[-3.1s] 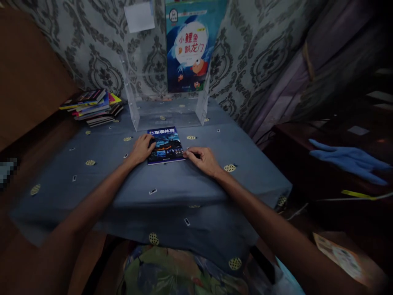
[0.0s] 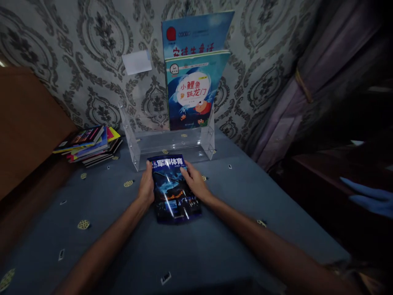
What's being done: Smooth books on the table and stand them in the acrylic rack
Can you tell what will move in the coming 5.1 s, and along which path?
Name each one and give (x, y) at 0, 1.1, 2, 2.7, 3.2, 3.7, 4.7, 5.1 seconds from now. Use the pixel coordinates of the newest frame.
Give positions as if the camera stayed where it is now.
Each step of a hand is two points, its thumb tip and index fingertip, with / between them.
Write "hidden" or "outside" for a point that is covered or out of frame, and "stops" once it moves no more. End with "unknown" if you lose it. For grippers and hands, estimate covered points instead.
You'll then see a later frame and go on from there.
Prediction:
dark blue book with white title: (173, 188) (173, 196) (173, 197) (171, 200) (171, 200) (171, 199) (179, 221) (182, 232)
left hand: (149, 158)/(160, 162) (174, 233)/(177, 208) (173, 230)/(175, 207) (170, 226)/(174, 207) (162, 225)/(163, 188) (169, 269)/(174, 223) outside/(182, 264) outside/(183, 278)
right hand: (180, 166)/(178, 159) (159, 188)/(146, 185) (166, 192)/(155, 187) (182, 224)/(173, 200) (185, 225)/(173, 204) (185, 225)/(173, 206) (202, 273)/(185, 246) (209, 280)/(187, 257)

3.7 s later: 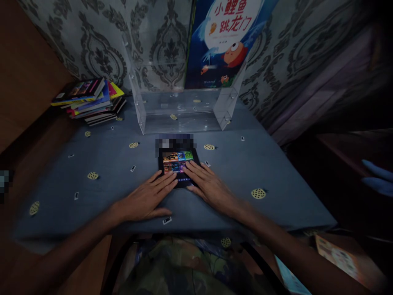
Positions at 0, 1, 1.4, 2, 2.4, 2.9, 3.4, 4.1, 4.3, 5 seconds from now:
dark blue book with white title: (179, 162) (184, 182) (186, 190) (187, 197) (192, 191) (191, 144) (185, 159) stops
left hand: (172, 215)/(180, 182) (175, 242)/(184, 213) (169, 232)/(184, 222) (170, 240)/(184, 232) (173, 220)/(190, 205) (165, 142)/(171, 148) (164, 148)/(162, 144) (164, 146)/(168, 140) stops
right hand: (189, 185)/(179, 168) (200, 221)/(189, 201) (205, 226)/(190, 209) (207, 236)/(194, 219) (218, 216)/(207, 194) (211, 154)/(210, 162) (203, 156)/(201, 156) (175, 151)/(168, 146) (173, 147)/(166, 141) (198, 137)/(188, 135)

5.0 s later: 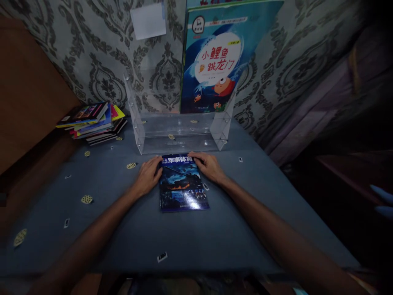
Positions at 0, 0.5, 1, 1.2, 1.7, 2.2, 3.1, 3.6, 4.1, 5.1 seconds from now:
dark blue book with white title: (182, 181) (183, 181) (184, 183) (183, 182) (183, 182) (182, 181) (179, 181) (179, 183) (192, 167) (215, 77)
left hand: (160, 168)/(163, 160) (164, 171)/(168, 168) (196, 178)/(197, 175) (198, 179)/(199, 175) (176, 180)/(179, 177) (164, 182)/(169, 175) (174, 196)/(168, 175) (159, 156)/(169, 161) unknown
right hand: (195, 159)/(185, 156) (194, 159)/(185, 156) (196, 157)/(186, 154) (194, 158)/(186, 154) (191, 161)/(185, 156) (176, 181)/(171, 170) (185, 204)/(184, 181) (186, 197)/(185, 175) (208, 162)/(202, 146) (224, 82)/(255, 36)

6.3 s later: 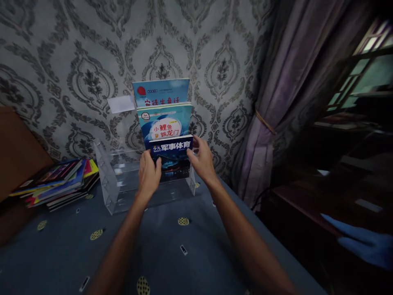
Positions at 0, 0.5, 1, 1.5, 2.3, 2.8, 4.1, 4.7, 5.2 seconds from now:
black book with pink trim: (50, 175) (50, 175) (50, 175) (50, 175) (50, 175) (50, 175) (52, 174) (50, 178) (53, 215)
left hand: (158, 158)/(155, 152) (155, 162)/(154, 160) (154, 164)/(155, 162) (155, 165)/(155, 162) (154, 165)/(153, 160) (158, 165)/(156, 159) (69, 180)/(58, 176) (62, 184)/(57, 186) (47, 248)/(62, 216)
right hand: (188, 150)/(190, 136) (190, 151)/(187, 148) (190, 152)/(186, 151) (190, 153)/(185, 149) (191, 152)/(187, 147) (197, 148)/(191, 143) (169, 158)/(166, 145) (157, 166)/(145, 158) (142, 201)/(125, 199)

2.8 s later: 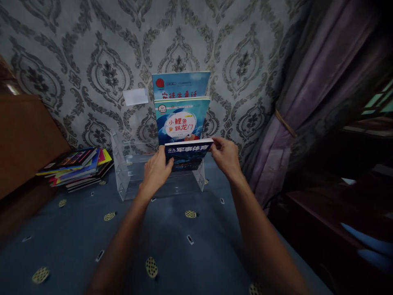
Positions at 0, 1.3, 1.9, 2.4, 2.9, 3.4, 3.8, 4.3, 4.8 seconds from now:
black book with pink trim: (71, 161) (69, 159) (68, 162) (71, 196) (100, 231) (133, 250) (154, 241) stops
left hand: (171, 158)/(168, 152) (87, 166)/(77, 162) (81, 169)/(76, 170) (69, 223)/(81, 196) (88, 228)/(81, 214) (133, 236)/(130, 213) (140, 215)/(144, 203) (129, 215)/(134, 200) (134, 218)/(139, 205)
right hand: (211, 144)/(205, 139) (186, 151)/(183, 138) (174, 157)/(163, 148) (157, 189)/(142, 185) unknown

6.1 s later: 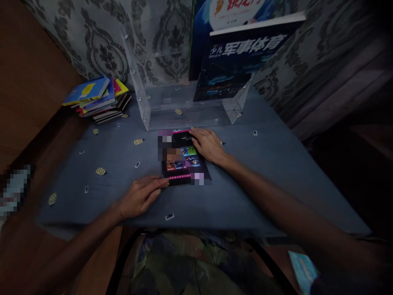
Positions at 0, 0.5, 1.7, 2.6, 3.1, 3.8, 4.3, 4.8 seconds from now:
black book with pink trim: (183, 157) (183, 157) (183, 157) (182, 156) (182, 157) (182, 157) (180, 158) (186, 178)
left hand: (158, 189)/(172, 179) (164, 170)/(172, 162) (188, 144)/(194, 135) (201, 185)/(215, 176) (184, 149)/(193, 140) (163, 127)/(172, 125) (178, 140)/(178, 133) (183, 152)/(184, 147)
right hand: (193, 139)/(186, 132) (193, 138)/(186, 132) (198, 128)/(191, 121) (195, 128)/(189, 125) (192, 135)/(188, 129) (163, 183)/(157, 160) (187, 191)/(182, 164) (202, 221)/(193, 195)

